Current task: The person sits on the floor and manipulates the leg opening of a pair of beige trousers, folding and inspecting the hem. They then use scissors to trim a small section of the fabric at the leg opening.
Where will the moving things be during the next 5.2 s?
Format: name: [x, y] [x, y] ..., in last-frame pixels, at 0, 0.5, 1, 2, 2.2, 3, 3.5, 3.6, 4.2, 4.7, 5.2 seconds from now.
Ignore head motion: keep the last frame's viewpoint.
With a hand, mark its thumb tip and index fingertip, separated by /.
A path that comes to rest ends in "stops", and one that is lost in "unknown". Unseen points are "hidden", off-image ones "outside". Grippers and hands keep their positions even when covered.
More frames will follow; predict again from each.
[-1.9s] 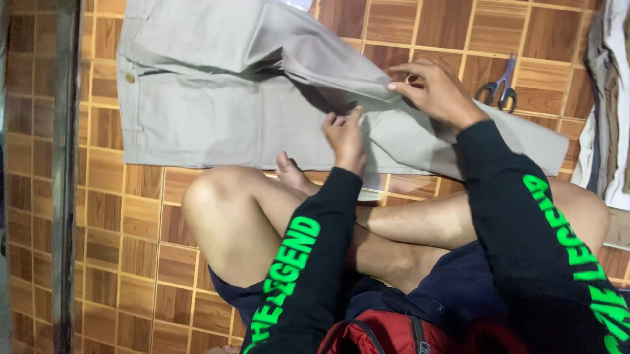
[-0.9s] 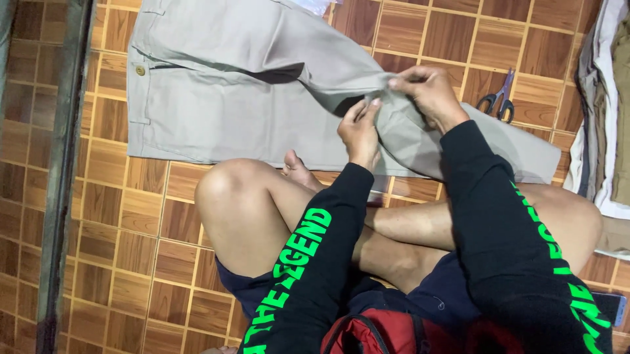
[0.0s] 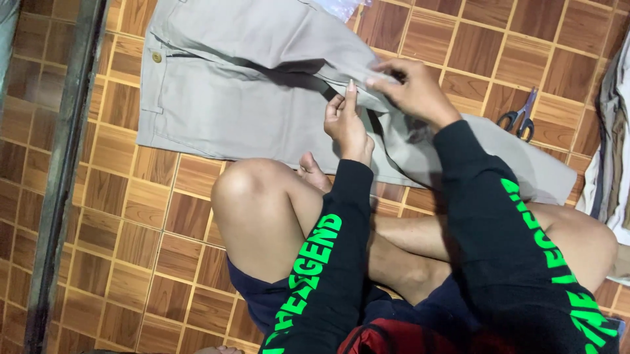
beige trousers: [315, 87] [293, 82] [297, 81] [395, 95] [393, 92] [383, 98] [413, 94] [406, 93] [386, 94] stops
left hand: [349, 86]/[345, 97] [347, 89]/[335, 101] [329, 94]/[331, 92] [346, 55]/[349, 60] [351, 60]/[346, 62] [432, 145]/[439, 106] [444, 131]/[446, 82] [476, 174]/[468, 129] [464, 144]/[459, 131] [454, 138]/[454, 131] [475, 146]/[480, 146]
right hand: [372, 78]/[374, 73] [345, 64]/[347, 50] [389, 51]/[389, 53] outside [609, 111]/[618, 105] [554, 194]/[564, 178] [552, 167]/[558, 141] [534, 175]/[538, 148] [455, 171]/[480, 168] [509, 152]/[500, 150] [519, 146]/[508, 147]

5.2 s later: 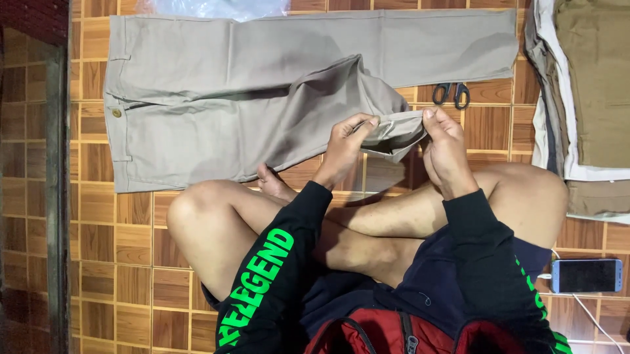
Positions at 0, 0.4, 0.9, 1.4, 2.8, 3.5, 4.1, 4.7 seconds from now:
left hand: [377, 119]/[382, 118] [379, 122]/[382, 118] [400, 147]/[394, 129] [398, 140]/[393, 129] [391, 136]/[386, 133] [378, 124]/[380, 119] [384, 136]/[375, 116] [385, 144]/[387, 121]
right hand: [428, 110]/[419, 113] [427, 109]/[417, 112] [391, 129]/[393, 126] [400, 121]/[396, 122] [403, 124]/[427, 105] [408, 146]/[396, 115] [393, 136]/[395, 121] [402, 137]/[402, 124]

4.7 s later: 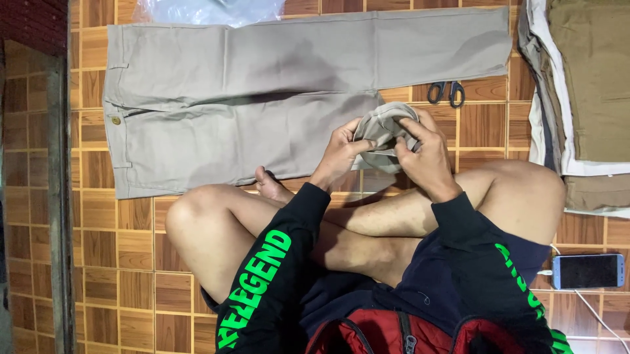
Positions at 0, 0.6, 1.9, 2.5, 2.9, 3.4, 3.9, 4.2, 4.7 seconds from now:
left hand: [380, 145]/[381, 123] [378, 128]/[383, 129] [369, 126]/[373, 128] [377, 127]/[377, 119] [376, 124]/[378, 123] [375, 123]/[375, 121] [385, 133]/[383, 125] [389, 133]/[390, 139] [386, 137]/[384, 122]
right hand: [397, 138]/[396, 125] [393, 130]/[389, 126] [388, 140]/[385, 134] [385, 143]/[385, 133] [388, 141]/[387, 131] [388, 141]/[383, 130] [395, 127]/[414, 115] [406, 122]/[403, 124] [396, 133]/[402, 124]

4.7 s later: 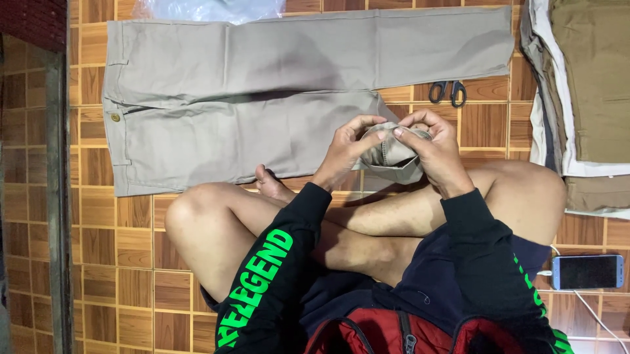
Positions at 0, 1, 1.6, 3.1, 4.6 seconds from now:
left hand: [386, 136]/[385, 121] [382, 140]/[378, 129] [357, 135]/[357, 145] [385, 133]/[393, 132] [392, 136]/[394, 129]
right hand: [396, 132]/[403, 122] [407, 133]/[416, 125] [438, 137]/[437, 155] [401, 134]/[402, 123] [397, 130]/[398, 120]

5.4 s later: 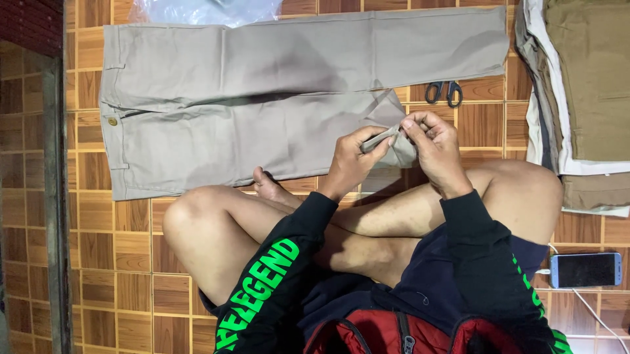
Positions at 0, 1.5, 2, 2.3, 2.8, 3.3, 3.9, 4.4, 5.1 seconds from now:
left hand: [392, 140]/[394, 133] [379, 128]/[384, 123] [382, 131]/[386, 121] [394, 144]/[394, 132] [386, 134]/[388, 131] [383, 124]/[385, 121] [389, 135]/[386, 128] [397, 145]/[393, 132] [388, 146]/[392, 130]
right hand: [406, 120]/[401, 121] [387, 146]/[387, 125] [400, 128]/[393, 135] [406, 126]/[397, 134] [405, 126]/[397, 136] [391, 143]/[389, 137] [395, 145]/[398, 123] [397, 132]/[395, 129] [435, 101]/[454, 99]

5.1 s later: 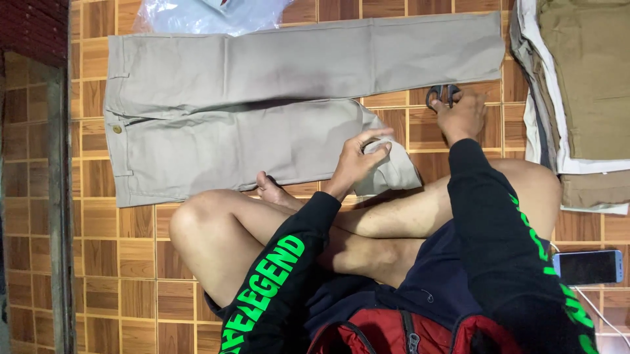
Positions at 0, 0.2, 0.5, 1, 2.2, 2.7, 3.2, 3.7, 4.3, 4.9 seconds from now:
beige trousers: [285, 106] [285, 107] [293, 106] [307, 103] [306, 104] [308, 104] [308, 103] [297, 107] [297, 107] [289, 109]
black-handled scissors: [444, 94] [439, 108] [462, 128] [454, 146] [469, 153] [450, 148] [443, 145] [484, 118] [453, 107] [453, 107]
left hand: [390, 147]/[393, 132] [390, 147]/[394, 133] [402, 142]/[405, 130] [421, 142]/[422, 138] [409, 117]/[413, 114] [419, 119]/[423, 118] [420, 121]/[425, 121] [371, 126]/[365, 127] [372, 193]/[372, 152] [358, 135]/[348, 133]
right hand: [434, 103]/[453, 101] [438, 121]/[452, 115] [424, 140]/[442, 134] [423, 159]/[444, 150] [464, 172]/[488, 157] [444, 169]/[466, 158] [433, 162]/[458, 155] [476, 134]/[482, 135] [439, 121]/[436, 119] [415, 149]/[429, 147]

